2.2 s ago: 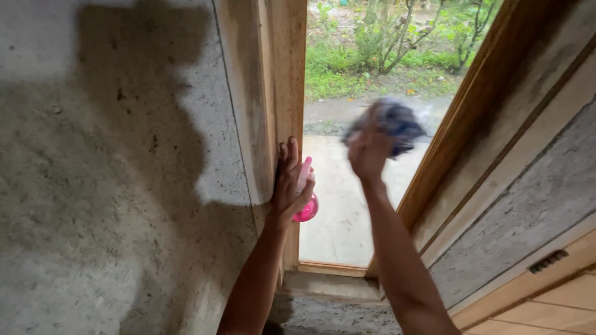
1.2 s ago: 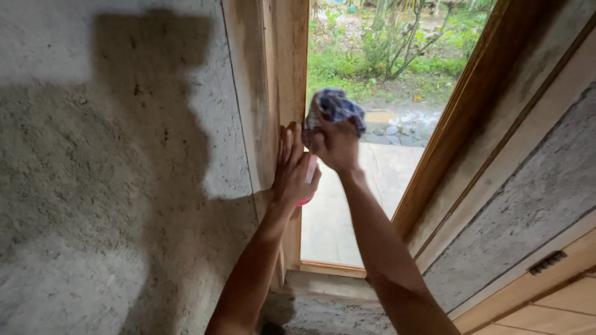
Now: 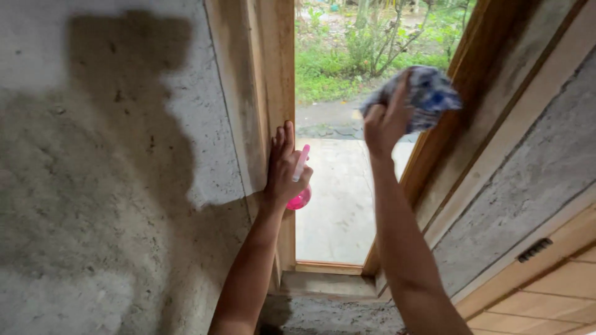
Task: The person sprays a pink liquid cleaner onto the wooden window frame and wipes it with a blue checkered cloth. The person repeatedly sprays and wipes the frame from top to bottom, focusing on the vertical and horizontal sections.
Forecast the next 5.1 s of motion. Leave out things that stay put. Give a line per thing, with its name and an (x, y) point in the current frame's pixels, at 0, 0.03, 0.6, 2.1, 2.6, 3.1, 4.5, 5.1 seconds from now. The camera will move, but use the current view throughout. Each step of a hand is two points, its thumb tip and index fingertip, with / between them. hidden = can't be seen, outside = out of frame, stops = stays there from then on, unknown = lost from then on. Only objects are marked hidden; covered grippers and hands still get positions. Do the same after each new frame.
pink spray bottle: (299, 187) (299, 187) (298, 190) (300, 192) (300, 221) (302, 234) stops
blue checkered cloth: (415, 99) (400, 96) (429, 112) (416, 143) (327, 119) (334, 116) (421, 140) (379, 196)
left hand: (307, 170)/(304, 160) (307, 169)/(304, 159) (307, 172)/(305, 163) (308, 174)/(307, 163) (311, 207)/(294, 169) (310, 217)/(308, 208) (307, 216)/(298, 193) (310, 217)/(294, 181)
right hand: (375, 109)/(394, 75) (359, 109)/(374, 79) (395, 123)/(419, 82) (389, 151)/(399, 121) (307, 144)/(302, 137) (312, 140)/(310, 131) (391, 157)/(405, 124) (366, 201)/(364, 182)

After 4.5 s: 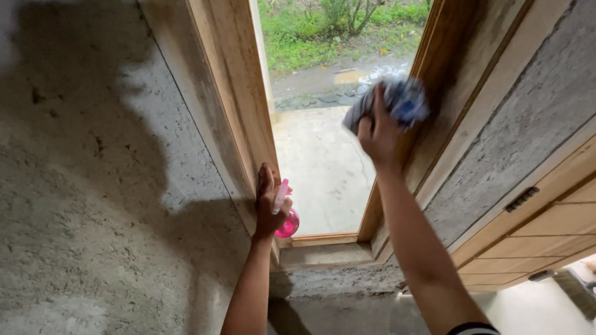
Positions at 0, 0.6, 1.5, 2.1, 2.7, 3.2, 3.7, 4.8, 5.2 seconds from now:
blue checkered cloth: (391, 104) (359, 166) (335, 91) (314, 90) (358, 175) (337, 172) (354, 131) (370, 128) (326, 140)
left hand: (289, 198)/(277, 176) (293, 198)/(271, 164) (291, 199)/(291, 187) (292, 198)/(284, 177) (294, 199)/(288, 184) (294, 198)/(275, 166) (297, 198)/(295, 183) stops
right hand: (363, 125)/(374, 90) (347, 173)/(342, 154) (308, 120)/(302, 107) (294, 120)/(301, 118) (349, 171)/(349, 166) (324, 177)/(323, 169) (334, 151)/(338, 121) (344, 141)/(352, 111) (313, 157)/(317, 159)

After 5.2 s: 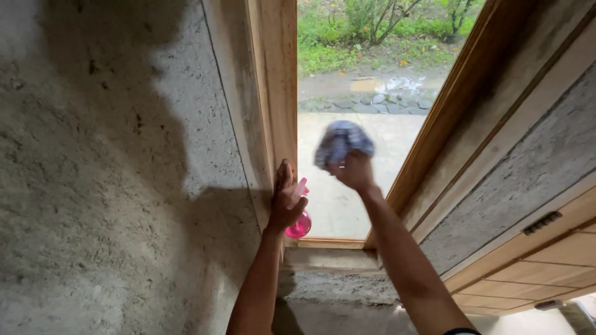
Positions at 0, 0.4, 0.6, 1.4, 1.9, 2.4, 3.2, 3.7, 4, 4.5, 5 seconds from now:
pink spray bottle: (298, 215) (298, 215) (298, 213) (300, 195) (301, 139) (300, 149) (302, 153) (304, 157) (305, 156) (304, 155) (300, 151)
blue checkered cloth: (344, 143) (371, 143) (324, 120) (402, 85) (414, 87) (344, 134) (349, 103) (344, 125) (335, 59) (334, 87) (436, 41)
left hand: (306, 200)/(306, 184) (308, 198)/(309, 189) (306, 198)/(307, 191) (307, 182)/(288, 139) (313, 118)/(276, 61) (311, 128)/(284, 73) (306, 129)/(306, 108) (304, 127)/(302, 96) (305, 125)/(303, 101) (306, 129)/(292, 90) (306, 129)/(304, 98)
right hand: (329, 159)/(333, 161) (344, 157)/(350, 132) (305, 143)/(309, 139) (377, 105)/(387, 81) (387, 95)/(412, 54) (321, 152)/(326, 131) (322, 124)/(322, 110) (317, 139)/(318, 124) (310, 91)/(314, 83) (312, 112)/(319, 110) (398, 62)/(407, 57)

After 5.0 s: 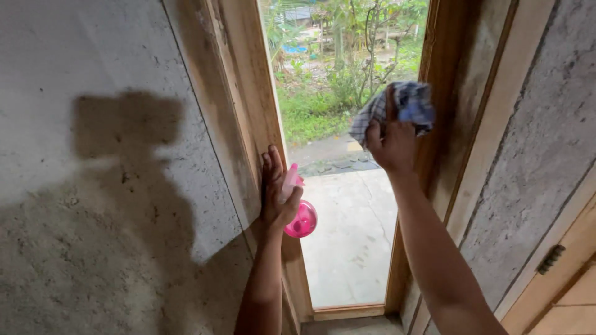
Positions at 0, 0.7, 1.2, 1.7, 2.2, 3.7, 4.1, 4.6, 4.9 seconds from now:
blue checkered cloth: (396, 110) (374, 108) (309, 110) (402, 83) (316, 108) (310, 103) (377, 74) (368, 85) (363, 94)
right hand: (369, 127)/(377, 124) (354, 125)/(358, 111) (288, 131)/(291, 121) (370, 97)/(385, 60) (302, 131)/(310, 135) (296, 124)/(304, 121) (339, 91)/(350, 63) (345, 101)/(354, 96) (333, 108)/(345, 86)

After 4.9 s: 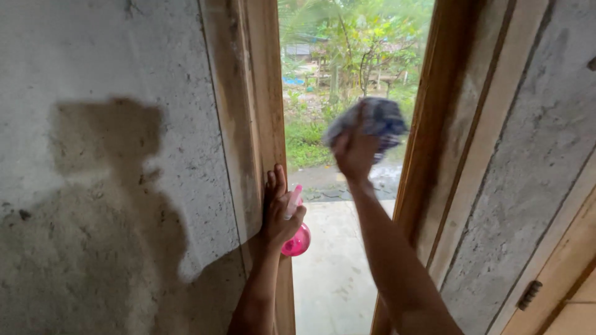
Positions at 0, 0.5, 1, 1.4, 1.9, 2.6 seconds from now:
pink spray bottle: (295, 229) (291, 230) (293, 234) (294, 238) (292, 235) (298, 259)
blue checkered cloth: (371, 126) (384, 145) (346, 187) (322, 154) (387, 162) (382, 220)
left hand: (301, 206)/(299, 191) (301, 210)/(299, 194) (301, 214)/(298, 197) (301, 216)/(301, 197) (300, 215)/(291, 180) (306, 240)/(306, 220)
right hand: (341, 136)/(354, 116) (356, 156)/(362, 156) (322, 199)/(321, 171) (300, 174)/(302, 159) (357, 176)/(366, 142) (363, 226)/(375, 203)

